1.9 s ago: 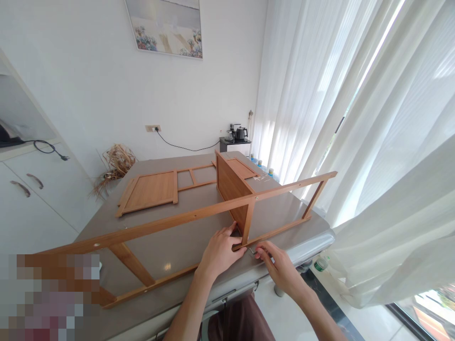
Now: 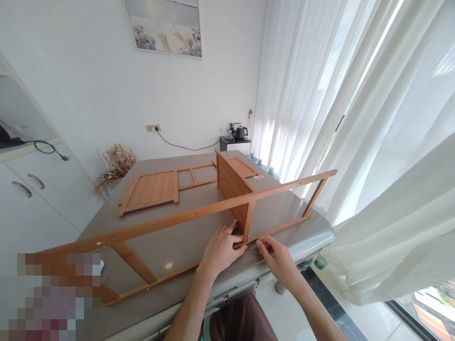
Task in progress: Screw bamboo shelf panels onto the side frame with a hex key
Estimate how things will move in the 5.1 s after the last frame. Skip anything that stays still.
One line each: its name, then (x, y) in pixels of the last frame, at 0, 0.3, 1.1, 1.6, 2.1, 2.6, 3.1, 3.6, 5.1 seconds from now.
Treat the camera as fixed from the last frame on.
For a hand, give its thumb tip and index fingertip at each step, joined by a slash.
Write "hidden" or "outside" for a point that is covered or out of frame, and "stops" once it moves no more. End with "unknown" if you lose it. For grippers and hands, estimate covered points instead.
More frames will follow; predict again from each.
right hand: (258, 241)/(258, 249) (256, 248)/(253, 250) (256, 250)/(252, 254) (256, 251)/(251, 255) (259, 252)/(252, 255) (259, 253)/(252, 256) (260, 252)/(252, 254) (260, 253)/(250, 253) (259, 254)/(254, 255)

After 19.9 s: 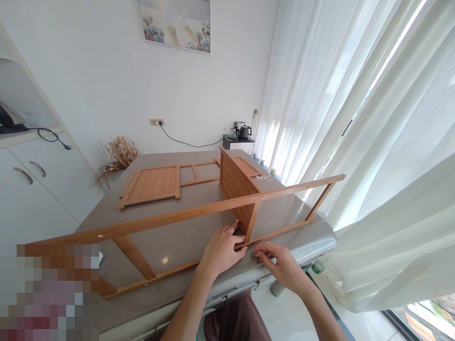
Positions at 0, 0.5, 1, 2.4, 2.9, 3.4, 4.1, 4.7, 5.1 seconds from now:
small metal hex key: (254, 254) (257, 250) (259, 248) (252, 245) (254, 245) (255, 246) (254, 247) (251, 249) (251, 249)
right hand: (260, 253)/(254, 254) (263, 250)/(261, 254) (265, 248)/(261, 250) (258, 251)/(251, 244) (264, 247)/(255, 243) (263, 246)/(261, 252) (261, 249)/(261, 257) (256, 250)/(259, 260) (255, 250)/(258, 260)

